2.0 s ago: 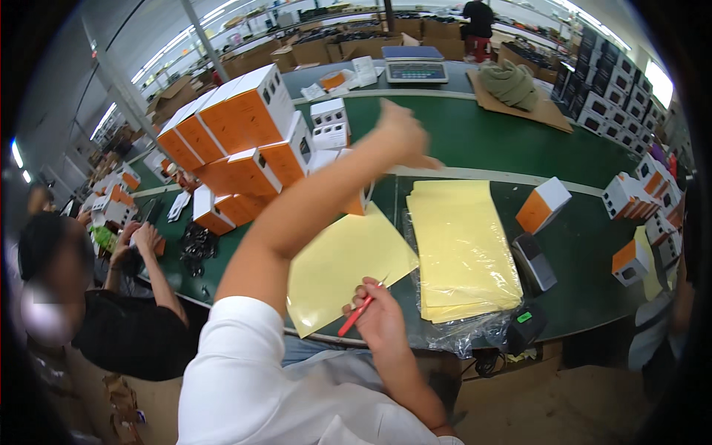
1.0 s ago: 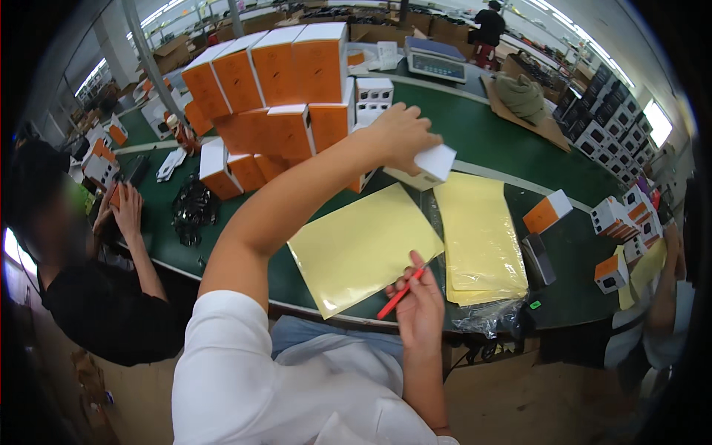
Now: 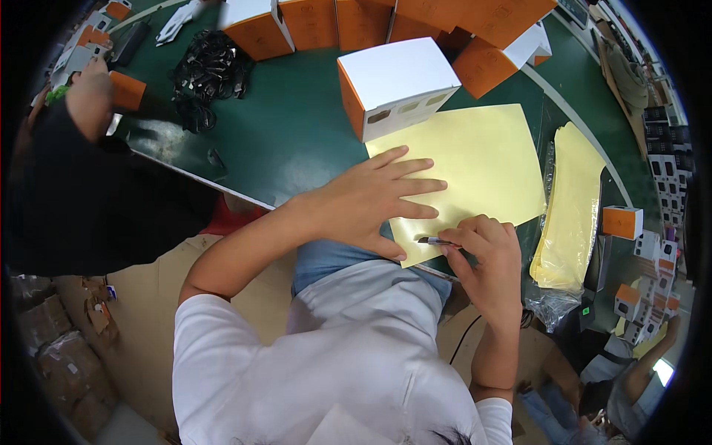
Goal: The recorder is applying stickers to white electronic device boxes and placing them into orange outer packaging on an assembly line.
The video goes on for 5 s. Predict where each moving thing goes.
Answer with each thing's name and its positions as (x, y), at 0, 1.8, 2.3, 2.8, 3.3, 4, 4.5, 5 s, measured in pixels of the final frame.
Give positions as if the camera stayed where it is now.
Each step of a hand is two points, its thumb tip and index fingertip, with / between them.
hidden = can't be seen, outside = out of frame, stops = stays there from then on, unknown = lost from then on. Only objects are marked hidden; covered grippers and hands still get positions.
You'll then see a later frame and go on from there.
red utility knife: (441, 241) (522, 236) (521, 187) (506, 182) (547, 207) (517, 190) (441, 213) (431, 205)
white and orange product box: (396, 89) (398, 90) (426, 165) (428, 181) (429, 188) (396, 135) (360, 104) (360, 104)
left hand: (402, 255)/(435, 216) (378, 132)/(387, 86) (402, 187)/(422, 151) (400, 207)/(421, 171) (400, 219)/(424, 188) (367, 180)/(378, 145) (405, 234)/(426, 183) (407, 231)/(427, 164)
right hand: (450, 247)/(449, 236) (489, 237)/(513, 233) (476, 180)/(513, 179) (471, 181)/(508, 179) (498, 192)/(514, 186) (482, 209)/(509, 170) (449, 220)/(443, 207) (445, 210)/(433, 198)

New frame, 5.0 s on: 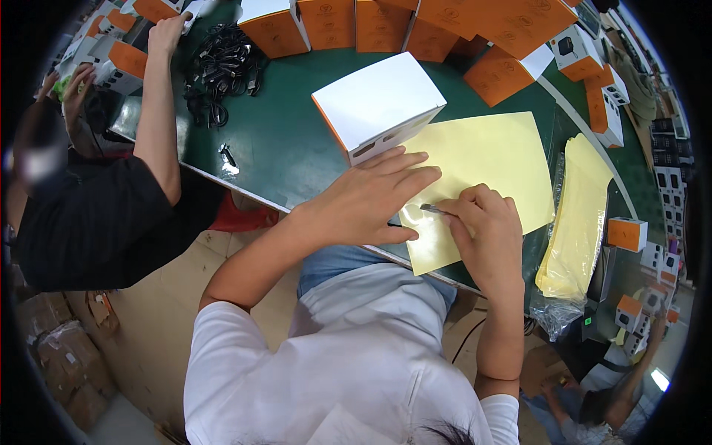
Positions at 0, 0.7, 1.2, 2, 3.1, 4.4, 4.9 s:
red utility knife: (443, 211) (446, 214) (454, 216) (446, 208) (505, 228) (491, 213) (489, 202)
white and orange product box: (377, 109) (377, 109) (377, 109) (377, 109) (379, 104) (411, 172) (422, 177)
left hand: (418, 236)/(441, 171) (414, 236)/(439, 169) (414, 236)/(441, 168) (413, 236)/(439, 168) (371, 149)/(376, 99) (350, 166)/(372, 147) (357, 166)/(386, 149)
right hand: (456, 217)/(445, 205) (445, 222)/(445, 209) (441, 221)/(453, 211) (433, 215)/(442, 204) (473, 228)/(491, 224) (470, 213)/(499, 196) (449, 194)/(468, 182)

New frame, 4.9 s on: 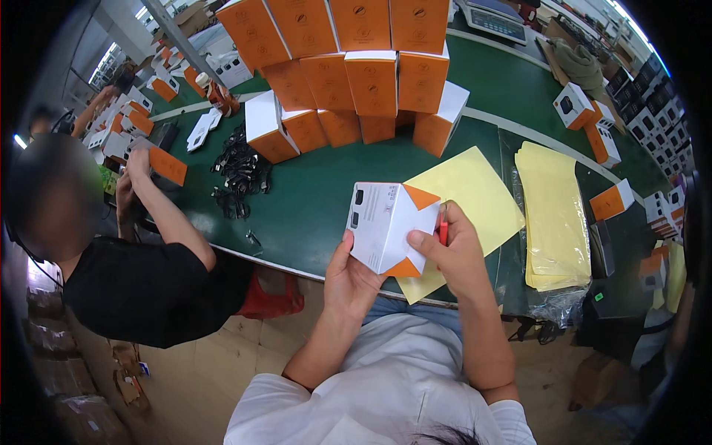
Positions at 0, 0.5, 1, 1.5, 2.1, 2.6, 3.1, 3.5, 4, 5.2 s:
red utility knife: (444, 228) (444, 266) (446, 228) (444, 237) (442, 248) (490, 241) (464, 283) (481, 242) (478, 244) (485, 247)
yellow sticker sheet: (469, 205) (469, 205) (469, 205) (469, 205) (469, 205) (469, 205) (432, 252) (433, 265) stops
white and orange product box: (393, 228) (577, 182) (633, 234) (626, 233) stops
white and orange product box: (572, 107) (572, 107) (572, 107) (578, 123) (587, 119) (416, 149) (337, 172) stops
left hand: (347, 232)/(367, 217) (572, 191)/(578, 155) (627, 247)/(634, 235) (600, 126)/(590, 96) (586, 125)/(587, 92) (408, 190)/(434, 132) (374, 229)/(393, 195) (449, 262)/(462, 217) (450, 268)/(461, 230) (451, 268)/(460, 230)
right hand: (407, 231)/(426, 220) (465, 237)/(457, 229) (450, 235)/(430, 220) (485, 201)/(473, 188) (447, 229)/(438, 219) (490, 231)/(489, 207) (467, 288)/(464, 271) (494, 246)/(488, 238) (485, 243)/(480, 239) (467, 250)/(483, 245)

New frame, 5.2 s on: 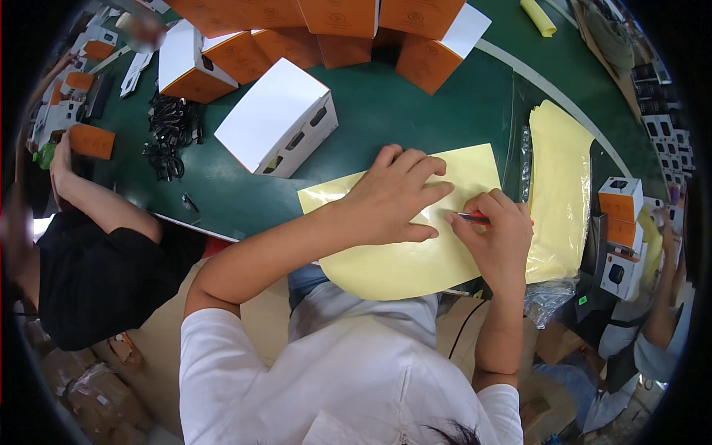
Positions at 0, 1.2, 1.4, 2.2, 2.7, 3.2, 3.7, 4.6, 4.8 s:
red utility knife: (474, 217) (419, 189) (412, 189) (457, 153) (413, 227) (427, 207) (444, 213) (437, 205) (444, 209)
white and orange product box: (277, 119) (336, 176) (337, 185) (354, 207) (346, 199) (344, 176) (281, 136) stops
left hand: (429, 232)/(446, 189) (331, 212)/(327, 162) (335, 218)/(328, 170) (342, 237)/(338, 189) (340, 225)/(335, 178) (332, 219)/(326, 177) (382, 243)/(392, 205) (396, 228)/(409, 185) (400, 230)/(411, 180)
right hand: (451, 216)/(472, 214) (375, 193)/(415, 181) (378, 188)/(419, 182) (441, 200)/(458, 116) (375, 202)/(376, 186) (390, 207)/(401, 171) (450, 214)/(443, 200) (420, 206)/(435, 202) (421, 210)/(439, 205)

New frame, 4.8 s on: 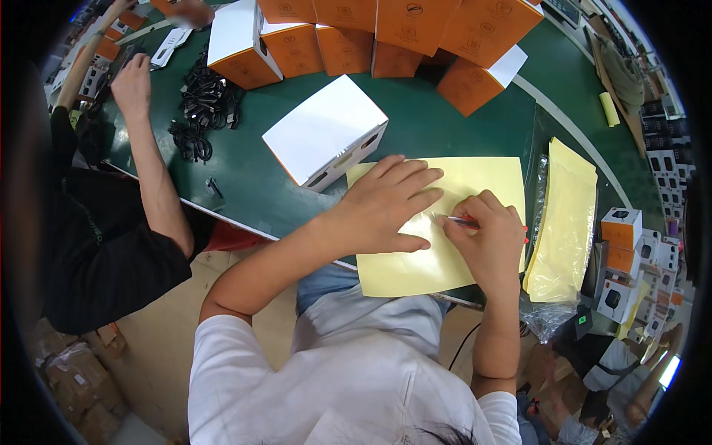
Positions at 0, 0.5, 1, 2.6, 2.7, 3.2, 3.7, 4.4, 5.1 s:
red utility knife: (467, 222) (513, 232) (486, 235) (483, 205) stops
yellow sticker sheet: (434, 228) (434, 228) (434, 228) (434, 228) (434, 228) (434, 228) (445, 221) (452, 213) (436, 208)
white and orange product box: (326, 133) (332, 130) (376, 188) (561, 286) (582, 301) (609, 304) stops
white and orange product box: hidden (538, 41) (538, 41) (538, 41) (538, 41) (538, 41) (567, 75) (515, 83) (515, 83)
white and orange product box with flap lid: hidden hidden hidden (576, 30) (576, 30) (576, 30) (576, 30) (576, 30) (623, 170)
left hand: (423, 239)/(438, 193) (335, 166)/(330, 100) (327, 174)/(346, 143) (455, 314)/(495, 210) (451, 303)/(484, 191) (409, 192)/(418, 170) (421, 216)/(430, 197) (413, 208)/(426, 188) (412, 243)/(428, 211)
right hand: (445, 222)/(462, 219) (486, 223)/(499, 226) (446, 235)/(466, 232) (558, 324)/(612, 279) (583, 330)/(627, 297) (603, 309)/(618, 335) (558, 68)/(585, 67) (549, 58)/(584, 67) (601, 195)/(664, 184)

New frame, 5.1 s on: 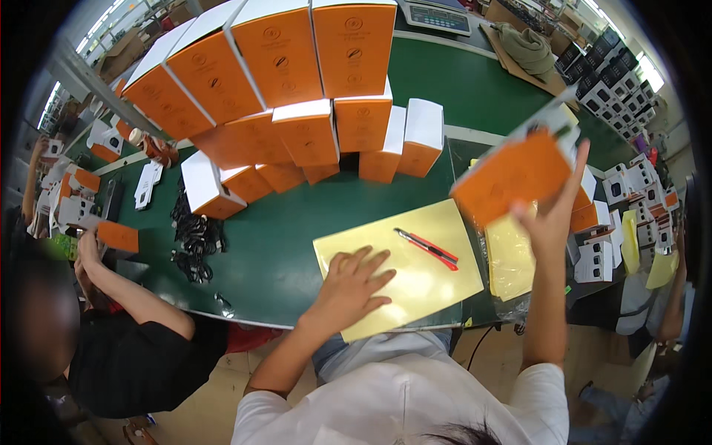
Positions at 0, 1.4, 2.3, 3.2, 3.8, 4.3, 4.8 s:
red utility knife: (427, 249) (427, 249) (427, 249) (427, 249) (427, 249) (427, 249) (468, 247)
white and orange product box with flap lid: (515, 172) (403, 287) (398, 289) (396, 290) (401, 286) (361, 271) (276, 244)
left hand: (388, 302)/(392, 273) (387, 295)/(399, 278) (390, 313)/(400, 292) (383, 318)/(385, 313) (384, 319)/(380, 308) (355, 303)/(359, 279) (362, 313)/(368, 299)
right hand: (508, 202)/(581, 142) (427, 311)/(415, 268) (424, 304)/(407, 284) (415, 307)/(406, 296) (420, 306)/(422, 298) (447, 273)/(452, 253) (465, 255)/(465, 248)

